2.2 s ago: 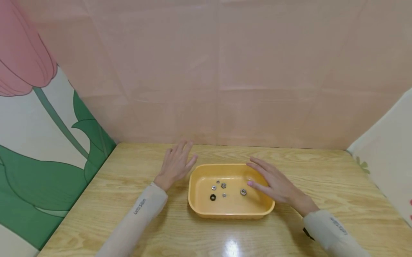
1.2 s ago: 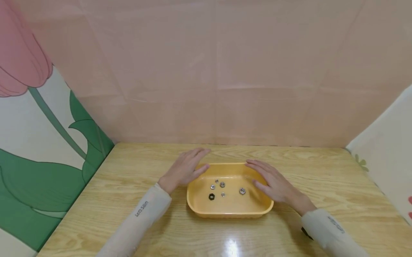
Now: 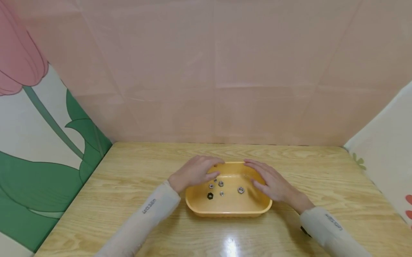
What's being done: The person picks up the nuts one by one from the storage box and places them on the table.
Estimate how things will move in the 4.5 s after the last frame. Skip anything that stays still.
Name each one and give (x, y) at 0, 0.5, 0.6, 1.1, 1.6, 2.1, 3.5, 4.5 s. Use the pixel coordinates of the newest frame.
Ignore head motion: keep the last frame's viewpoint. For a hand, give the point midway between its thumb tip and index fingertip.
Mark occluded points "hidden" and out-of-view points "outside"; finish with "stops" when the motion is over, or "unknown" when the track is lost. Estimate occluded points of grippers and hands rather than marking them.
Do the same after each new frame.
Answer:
left hand: (230, 168) (236, 170) (237, 171) (242, 174) (245, 176) (251, 181) (245, 190) (246, 190)

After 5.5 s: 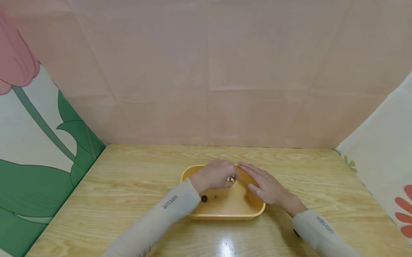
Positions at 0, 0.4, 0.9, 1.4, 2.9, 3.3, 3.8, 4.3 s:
large silver hex nut: (232, 178) (228, 172) (223, 170) (213, 168) (192, 168) (184, 169) (176, 170) (171, 177)
left hand: (243, 182) (239, 177) (234, 173) (224, 172) (202, 171) (195, 172) (186, 173) (181, 181)

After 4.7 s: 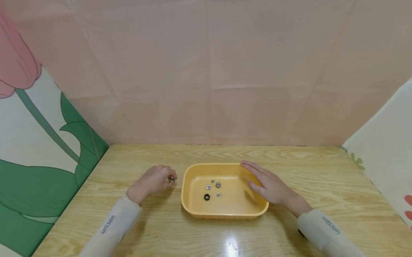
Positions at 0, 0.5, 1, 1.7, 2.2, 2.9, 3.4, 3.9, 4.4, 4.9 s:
left hand: (182, 183) (179, 188) (178, 190) (181, 183) (185, 175) (192, 171) (198, 171) (205, 172) (210, 174) (214, 175)

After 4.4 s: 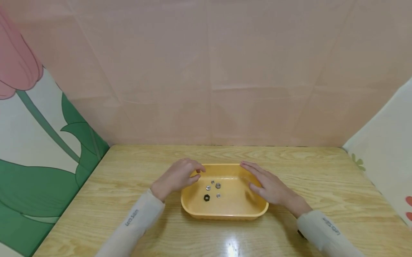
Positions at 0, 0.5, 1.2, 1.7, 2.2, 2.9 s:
left hand: (210, 175) (214, 175) (219, 176) (221, 178) (222, 181) (221, 184)

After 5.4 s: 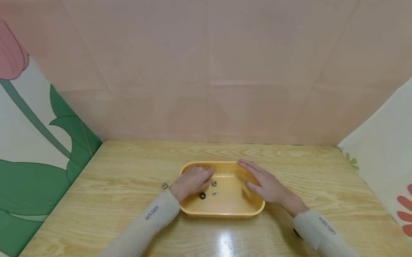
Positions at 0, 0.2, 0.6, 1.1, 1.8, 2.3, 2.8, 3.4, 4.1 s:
tiny silver hex nut: (210, 179) (210, 179) (210, 179) (208, 177) (200, 172) (192, 167) (187, 166) (179, 166) (169, 171)
left hand: (216, 180) (216, 180) (219, 182) (218, 181) (210, 175) (202, 171) (196, 168) (188, 168) (177, 172)

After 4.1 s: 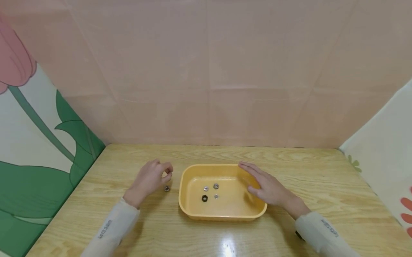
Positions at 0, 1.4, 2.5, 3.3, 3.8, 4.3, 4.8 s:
tiny silver hex nut: (171, 173) (162, 180) (161, 184) hidden hidden hidden hidden
left hand: (178, 174) (170, 183) (168, 186) (168, 186) (168, 185) (171, 179) (178, 177)

